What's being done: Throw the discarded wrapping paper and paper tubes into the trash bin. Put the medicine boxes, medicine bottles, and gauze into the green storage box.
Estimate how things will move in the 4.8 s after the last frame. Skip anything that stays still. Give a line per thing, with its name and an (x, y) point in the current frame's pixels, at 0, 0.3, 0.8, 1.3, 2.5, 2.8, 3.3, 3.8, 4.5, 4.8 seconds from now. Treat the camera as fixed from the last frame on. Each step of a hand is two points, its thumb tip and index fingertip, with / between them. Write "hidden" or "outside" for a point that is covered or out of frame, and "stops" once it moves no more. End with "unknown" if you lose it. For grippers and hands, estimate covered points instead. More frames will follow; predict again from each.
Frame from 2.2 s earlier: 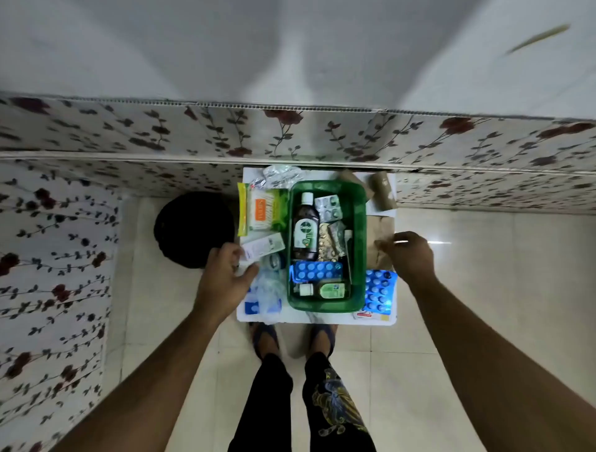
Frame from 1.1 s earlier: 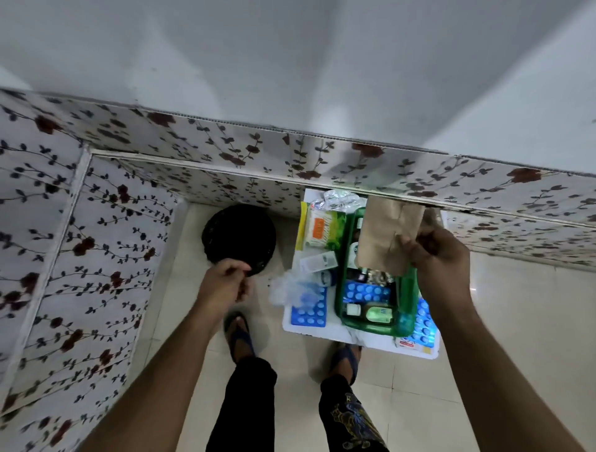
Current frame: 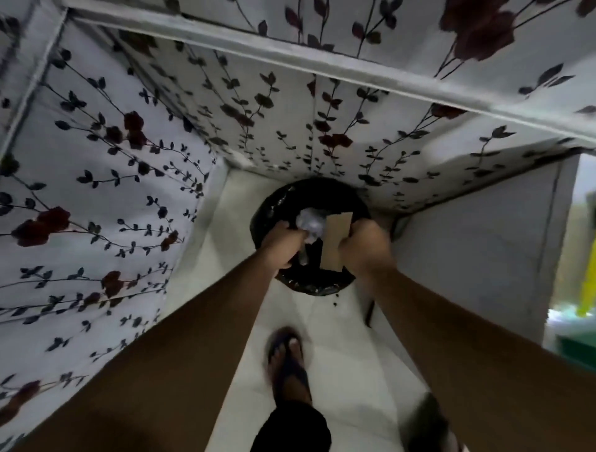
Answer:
brown paper wrapper: (335, 241) (318, 235) stops
left hand: (310, 234)/(298, 227) (280, 248)/(283, 248) (574, 336)/(595, 339) (590, 396)/(586, 334) outside outside outside outside outside outside
right hand: (346, 230)/(343, 244) (352, 250)/(351, 246) unknown

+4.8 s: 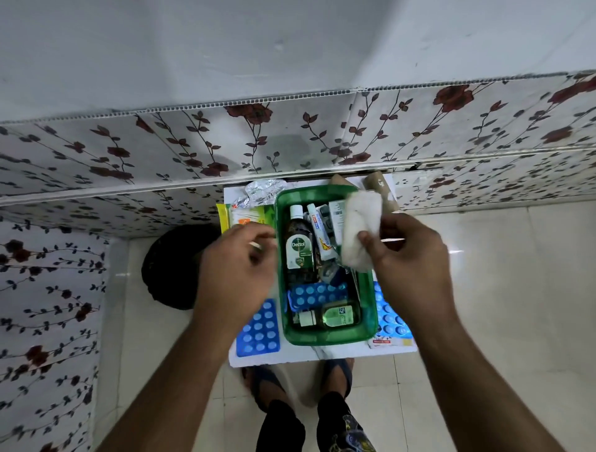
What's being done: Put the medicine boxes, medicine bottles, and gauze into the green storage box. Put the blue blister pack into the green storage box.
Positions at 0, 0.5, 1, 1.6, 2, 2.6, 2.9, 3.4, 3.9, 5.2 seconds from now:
white gauze roll: (360, 230) (292, 236) (287, 234) stops
yellow-green cotton swab packet: (245, 217) (245, 217) (245, 217) (233, 232) (282, 215) (332, 227) (329, 220) (321, 224) stops
brown paper tube: (380, 189) (380, 189) (380, 189) (381, 190) (392, 206) (398, 219) (394, 225) (304, 298) (291, 311) (291, 311)
blue blister pack: (258, 331) (258, 331) (258, 331) (258, 331) (258, 331) (258, 331) (258, 331) (258, 331) (256, 327) (342, 301)
blue blister pack: (391, 317) (391, 317) (391, 317) (391, 317) (391, 317) (391, 317) (391, 317) (391, 317) (391, 317) (412, 299)
left hand: (271, 241)/(275, 231) (228, 264)/(235, 256) (218, 245)/(204, 234) (211, 231)/(212, 236) (248, 211)/(249, 216) (330, 247)/(314, 202) (326, 241)/(312, 207) (241, 261)/(246, 246) (252, 319)/(243, 292) (330, 289)/(331, 271)
right hand: (365, 230)/(367, 222) (294, 234)/(307, 222) (392, 205)/(400, 196) (385, 179)/(388, 212) (396, 210)/(394, 213) (398, 226)/(397, 224) (390, 234)/(391, 231) (303, 296)/(316, 313) (336, 287)/(337, 281) (432, 286)/(435, 284)

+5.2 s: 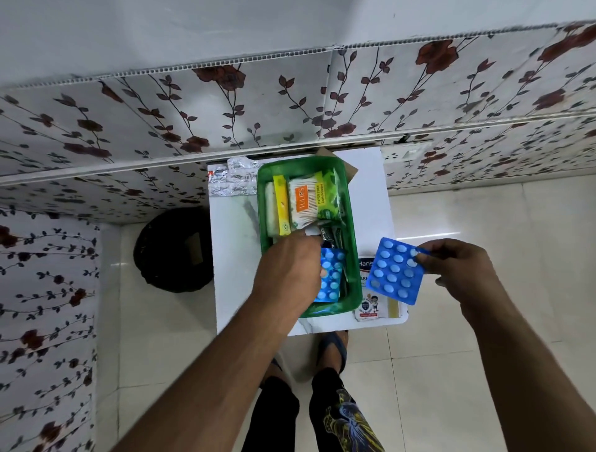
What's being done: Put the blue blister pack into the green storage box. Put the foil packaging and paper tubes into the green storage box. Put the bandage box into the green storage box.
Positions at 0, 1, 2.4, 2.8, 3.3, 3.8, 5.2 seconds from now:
brown paper tube: (338, 162) (338, 162) (381, 179) (386, 195) (330, 240) (297, 265) hidden
blue blister pack: (397, 270) (313, 275) (305, 292) stops
silver foil packaging: (233, 177) (233, 177) (314, 261) (330, 267) (328, 252) stops
Hansaplast bandage pack: (376, 300) (376, 300) (376, 300) (376, 300) (376, 300) (376, 300) (399, 276)
left hand: (315, 263)/(315, 245) (219, 229)/(231, 223) (298, 236)/(311, 216) (311, 245)/(323, 222) (241, 222)/(264, 201) (221, 237)/(234, 232) (346, 212)/(359, 205)
right hand: (418, 258)/(420, 255) (334, 253)/(327, 244) (388, 186)/(383, 182) (392, 201)/(387, 196) (329, 244)/(333, 255) (294, 245)/(310, 257) (407, 265)/(418, 261)

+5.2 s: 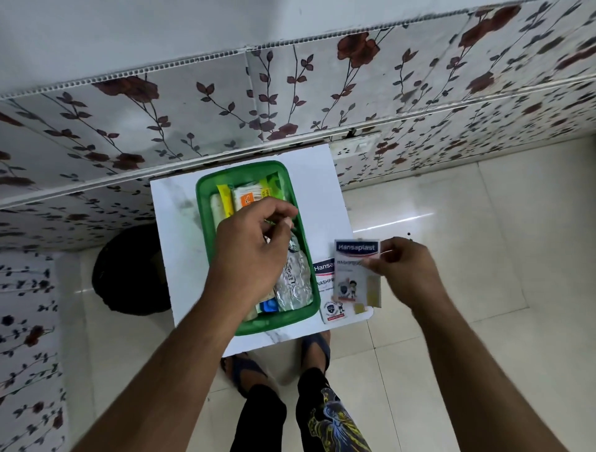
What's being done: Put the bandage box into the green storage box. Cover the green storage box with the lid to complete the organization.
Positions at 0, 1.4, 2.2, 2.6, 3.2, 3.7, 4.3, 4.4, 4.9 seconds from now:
Hansaplast bandage pack: (358, 273) (242, 211) (240, 212) (240, 212) (240, 212) (240, 212) hidden hidden hidden
Hansaplast bandage pack: (329, 291) (350, 282) (253, 283) (256, 281) (256, 281) (256, 281) hidden hidden hidden
green storage box: (258, 247) (258, 247) (258, 247) (261, 247) (298, 241) (248, 251) (241, 252) stops
green lid with yellow label: hidden hidden hidden hidden (206, 260) (188, 233) (235, 255) (236, 253) (247, 251)
left hand: (288, 219)/(300, 210) (244, 209)/(228, 186) (185, 253)/(186, 233) (212, 258)/(218, 254) (180, 253)/(165, 269) (215, 231)/(188, 231) (190, 214)/(178, 206) (192, 221)/(191, 208) (204, 220)/(195, 201)
right hand: (364, 261)/(374, 256) (359, 263)/(364, 256) (251, 261)/(266, 255) (301, 243)/(305, 245) (350, 241)/(347, 253) (290, 245)/(289, 244) (291, 228)/(293, 222) (275, 227)/(290, 219) (275, 226)/(286, 209)

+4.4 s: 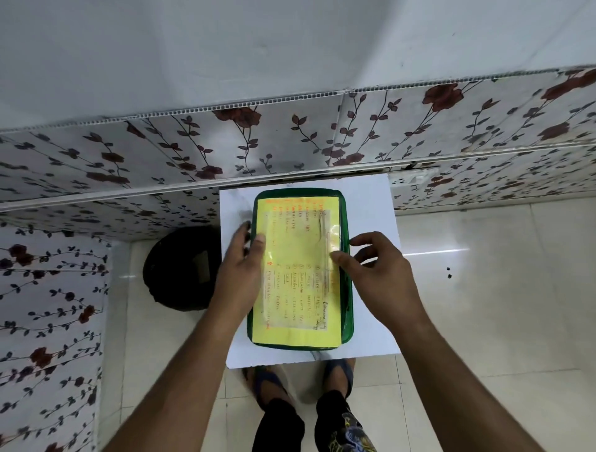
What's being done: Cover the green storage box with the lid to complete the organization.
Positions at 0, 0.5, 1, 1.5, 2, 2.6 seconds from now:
green lid with yellow label: (297, 268) (306, 267) (307, 268) (307, 268) (307, 267) (308, 263)
left hand: (263, 233)/(260, 221) (273, 234)/(265, 215) (270, 183)/(279, 205) (268, 181)/(281, 196) (277, 254)/(276, 247) (291, 317)/(288, 300)
right hand: (338, 249)/(351, 243) (336, 248)/(345, 232) (341, 184)/(326, 203) (338, 184)/(323, 194) (349, 243)/(334, 230) (335, 306)/(338, 274)

